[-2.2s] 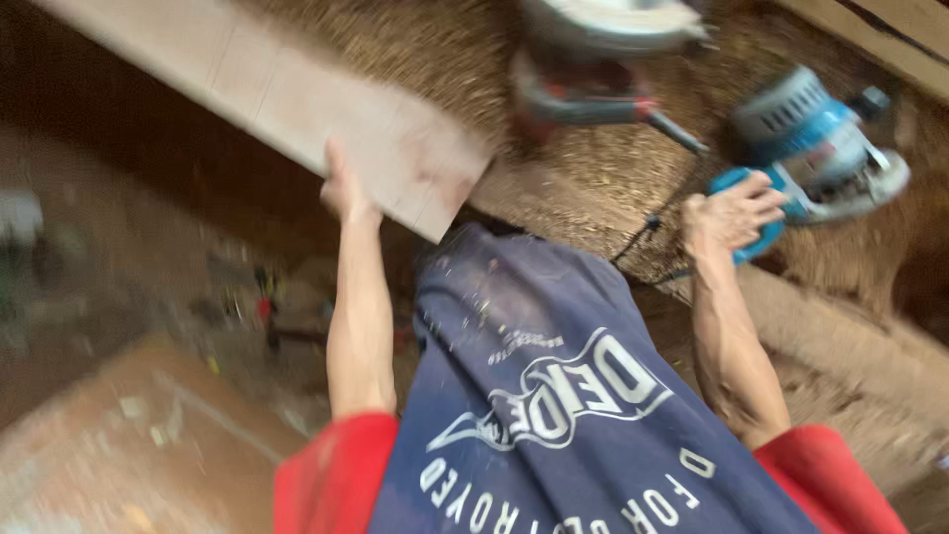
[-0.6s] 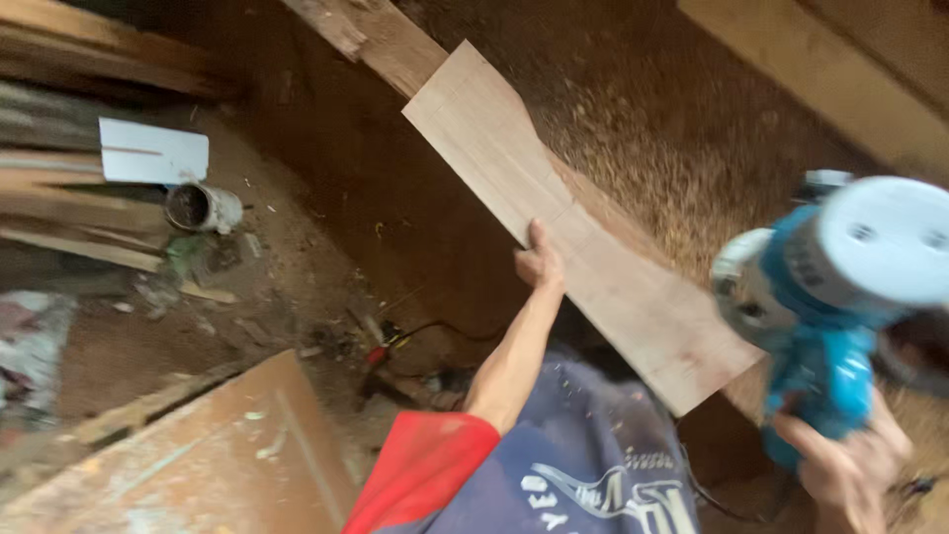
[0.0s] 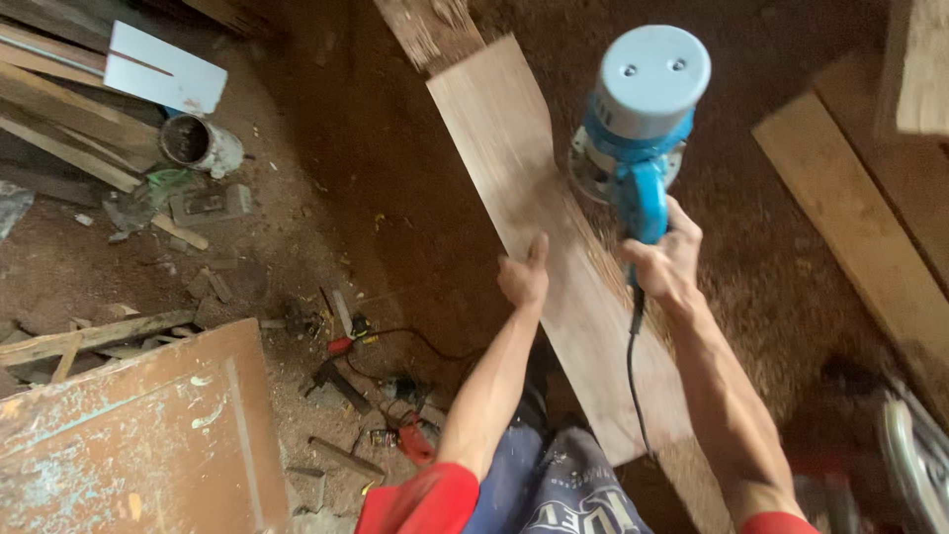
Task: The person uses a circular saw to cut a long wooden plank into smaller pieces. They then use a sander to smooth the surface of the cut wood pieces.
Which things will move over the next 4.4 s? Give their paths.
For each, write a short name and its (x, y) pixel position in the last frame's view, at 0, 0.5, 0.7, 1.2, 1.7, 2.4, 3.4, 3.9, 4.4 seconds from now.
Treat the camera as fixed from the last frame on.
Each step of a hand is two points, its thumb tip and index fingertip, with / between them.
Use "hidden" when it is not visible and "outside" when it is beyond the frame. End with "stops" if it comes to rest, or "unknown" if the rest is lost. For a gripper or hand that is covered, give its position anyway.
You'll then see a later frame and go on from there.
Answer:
curved-edge wooden board: (552, 252) (568, 229) (562, 224) (563, 226) (567, 232) (584, 216) (583, 217) (582, 232) (572, 234)
blue electric router: (641, 126) (578, 18) (570, 9) outside (563, 26) (611, 108) (620, 162) (648, 203) (691, 244)
left hand: (547, 234)/(510, 256) (555, 217)/(525, 240) (546, 202)/(519, 226) (554, 199)/(526, 223) (558, 204)/(530, 229) (561, 206)/(535, 228) (560, 217)/(537, 206) (556, 220)/(528, 212) (542, 222)/(511, 217)
right hand: (628, 243)/(636, 205) (581, 113)/(585, 89) (578, 100)/(577, 83) (557, 83)/(561, 72) (560, 116)/(560, 111) (600, 201)/(603, 190) (621, 250)/(633, 239) (649, 287)/(660, 280) (691, 344)/(693, 332)

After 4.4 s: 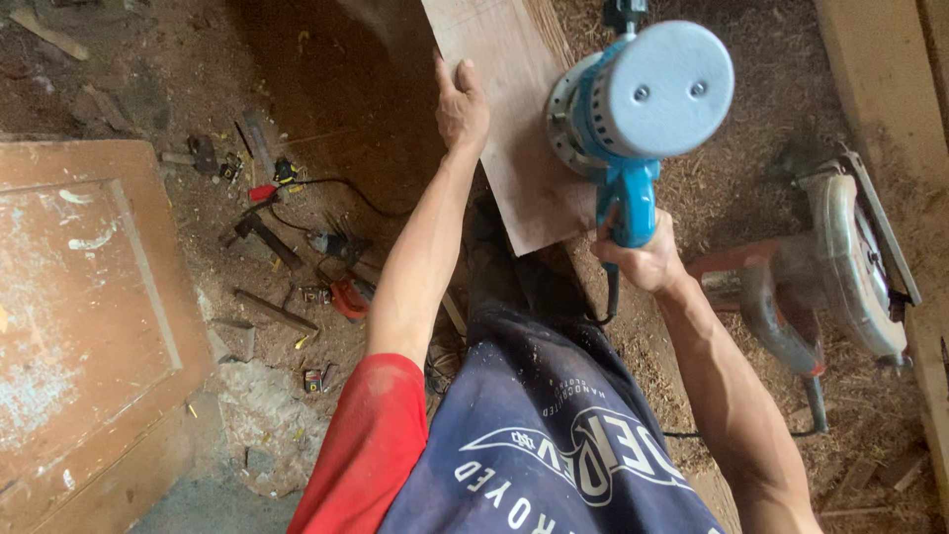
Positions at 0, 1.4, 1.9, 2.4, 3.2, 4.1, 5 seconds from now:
curved-edge wooden board: (507, 89) (469, 28) (474, 23) (490, 37) outside outside outside
blue electric router: (635, 119) (622, 178) (622, 167) (624, 156) (625, 135) (602, 89) outside
left hand: (467, 62)/(432, 49) (458, 55)/(421, 51) (466, 63)/(429, 58) (474, 73)/(438, 64) (488, 70)/(448, 60) outside outside
right hand: (598, 249)/(605, 236) (617, 303)/(616, 290) (612, 296)/(612, 282) (622, 286)/(623, 272) (625, 272)/(629, 255) (621, 223)/(623, 205) (584, 122)/(592, 103)

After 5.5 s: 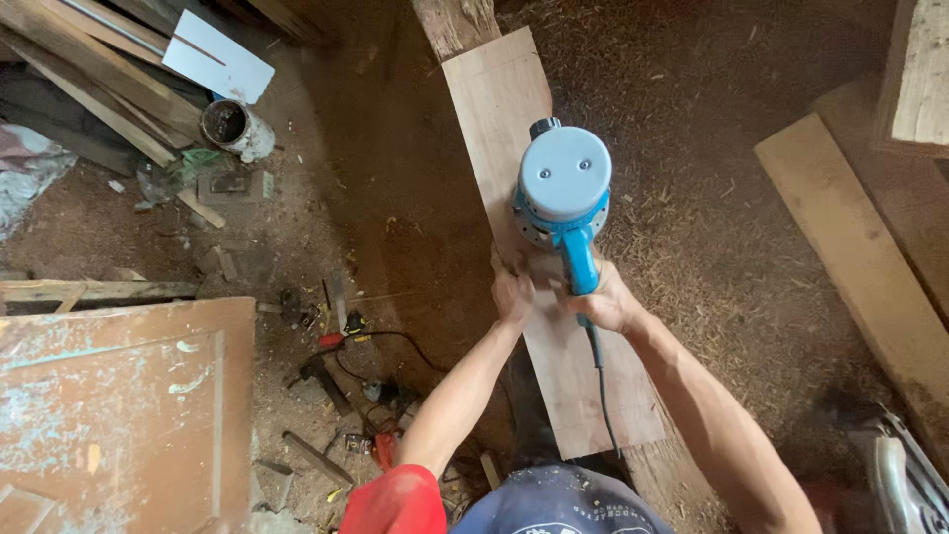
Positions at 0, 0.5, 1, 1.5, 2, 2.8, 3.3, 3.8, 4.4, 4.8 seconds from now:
curved-edge wooden board: (537, 249) (538, 236) (539, 230) (537, 226) (538, 226) (546, 234) (550, 250) (548, 273) (524, 337) (494, 429)
blue electric router: (564, 193) (556, 122) (554, 59) (545, 9) outside outside outside (665, 189) (709, 357) (699, 373)
left hand: (521, 254)/(491, 242) (549, 249)/(494, 227) (551, 239)/(489, 223) (553, 237)/(489, 223) (558, 242)/(491, 229) (567, 252)/(504, 237) (556, 265)/(512, 255) (565, 309)/(505, 281) (525, 427)/(478, 391) (478, 513)/(484, 456)
right hand: (564, 302)/(564, 291) (542, 237)/(546, 223) (542, 178)/(548, 161) (542, 130)/(544, 109) (544, 112)/(544, 97) (544, 97)/(539, 68) (537, 102)/(546, 72) (664, 276)/(661, 227) (714, 430)/(703, 387) (693, 441)/(695, 400)

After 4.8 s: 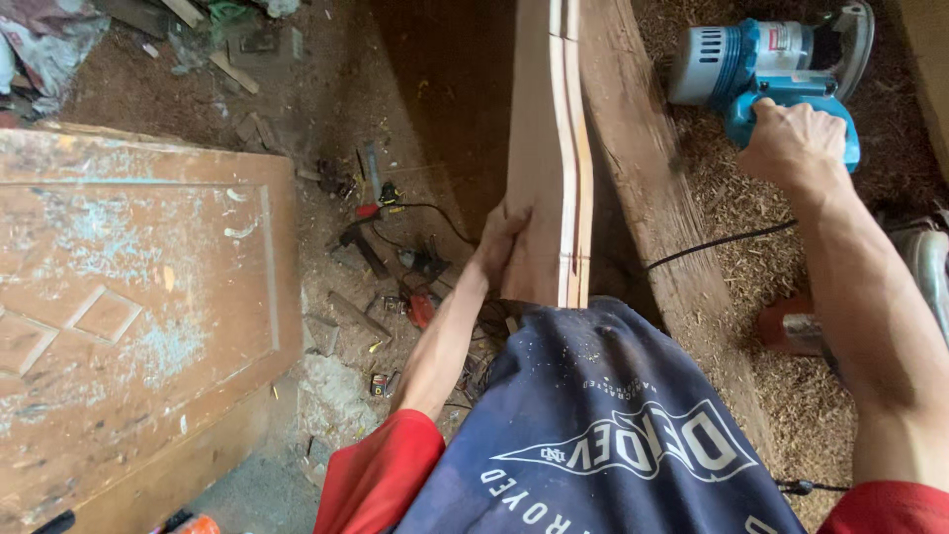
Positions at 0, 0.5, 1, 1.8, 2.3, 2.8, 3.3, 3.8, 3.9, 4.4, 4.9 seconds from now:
curved-edge wooden board: (546, 133) (565, 73) (595, 58) (592, 43) (585, 23) outside outside outside outside outside outside
blue electric router: (771, 74) (771, 39) outside (733, 119) (692, 127) (700, 119) (703, 69) (692, 52) (696, 45) (720, 45) outside
left hand: (530, 209)/(533, 185) (553, 213)/(530, 182) (596, 127)/(561, 116) (634, 132)/(546, 107) (634, 132)/(548, 104) (625, 118)/(557, 99) (604, 130)/(557, 97) (598, 141)/(554, 110) (597, 144)/(553, 113) (602, 138)/(557, 97) (599, 27)/(581, 68)
right hand: (757, 157)/(762, 117) (725, 134)/(749, 100) (814, 90)/(836, 63) (741, 213)/(739, 194) (724, 216)/(723, 195) (714, 222)/(723, 209) (713, 176)/(715, 148) (707, 160)/(704, 134) (706, 153)/(704, 127) (715, 143)/(736, 108) (821, 66)/(839, 28)

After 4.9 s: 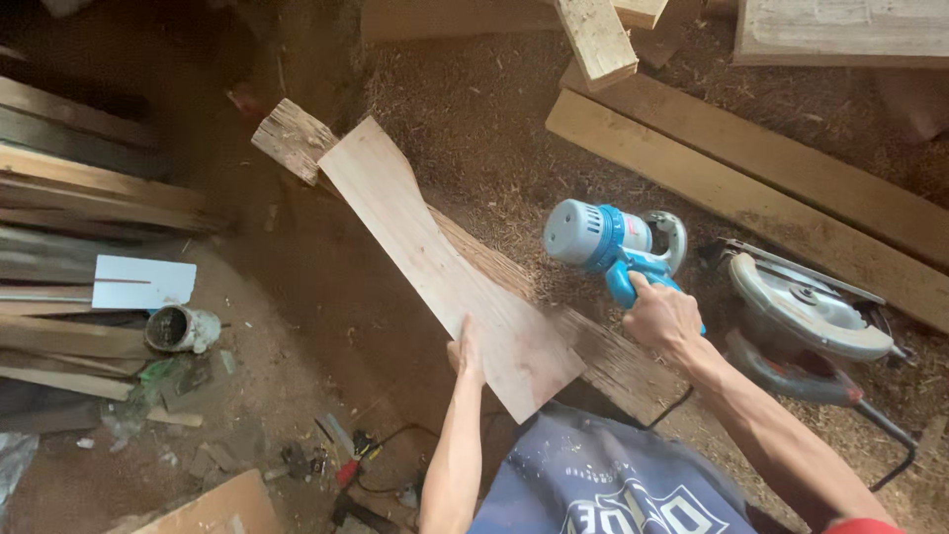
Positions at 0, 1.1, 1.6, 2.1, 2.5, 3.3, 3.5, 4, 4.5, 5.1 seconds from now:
curved-edge wooden board: (437, 274) (458, 314) (597, 215) outside outside outside outside hidden hidden hidden
blue electric router: (615, 248) (613, 282) (613, 282) (613, 282) (650, 292) (644, 297) (702, 388) outside outside (891, 456)
left hand: (471, 315)/(473, 335) (435, 319)/(468, 310) (608, 343)/(582, 310) (554, 230)/(571, 220) (489, 307)/(498, 318) (503, 263)/(506, 277) (503, 285)/(501, 302) (576, 313)/(573, 324) (582, 349)/(577, 350) (571, 31)/(561, 55)
right hand: (637, 309)/(630, 280) (547, 427)/(524, 407) (630, 437)/(649, 399) outside (628, 343)/(634, 338) (652, 365)/(657, 344) outside/(743, 479) outside outside (668, 356)/(702, 313)

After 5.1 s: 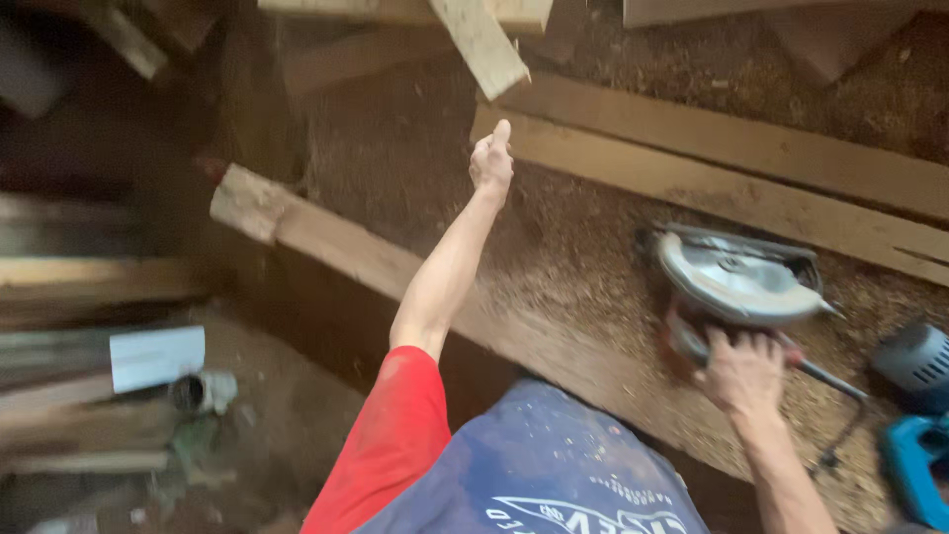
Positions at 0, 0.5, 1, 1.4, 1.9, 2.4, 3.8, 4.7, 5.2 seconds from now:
red and silver circular saw: (734, 289) (734, 289) (734, 289) (734, 289) (810, 317) (832, 398) (814, 366) stops
short pale wooden plank: (477, 39) (458, 11) (558, 198) (541, 258) (567, 249) (652, 263) (793, 248) (741, 260) (639, 275)
long brown wooden plank: (734, 144) (734, 144) (734, 144) (734, 144) (734, 144) (734, 144) (734, 144) outside (675, 199)
left hand: (505, 125)/(504, 142) (512, 111)/(514, 119) (457, 351)/(442, 332) (475, 330)/(462, 312) (523, 308)/(500, 291) (548, 325)/(537, 303) (769, 347)/(719, 330) (715, 346)/(680, 340) (623, 344)/(603, 351)
right hand: (696, 377)/(711, 326) (724, 405)/(751, 360) (739, 376)/(759, 339) (746, 374)/(753, 330) (794, 382)/(784, 357) (765, 423)/(782, 397) (924, 215)/outside (852, 225)/(883, 212) (689, 233)/(700, 215)

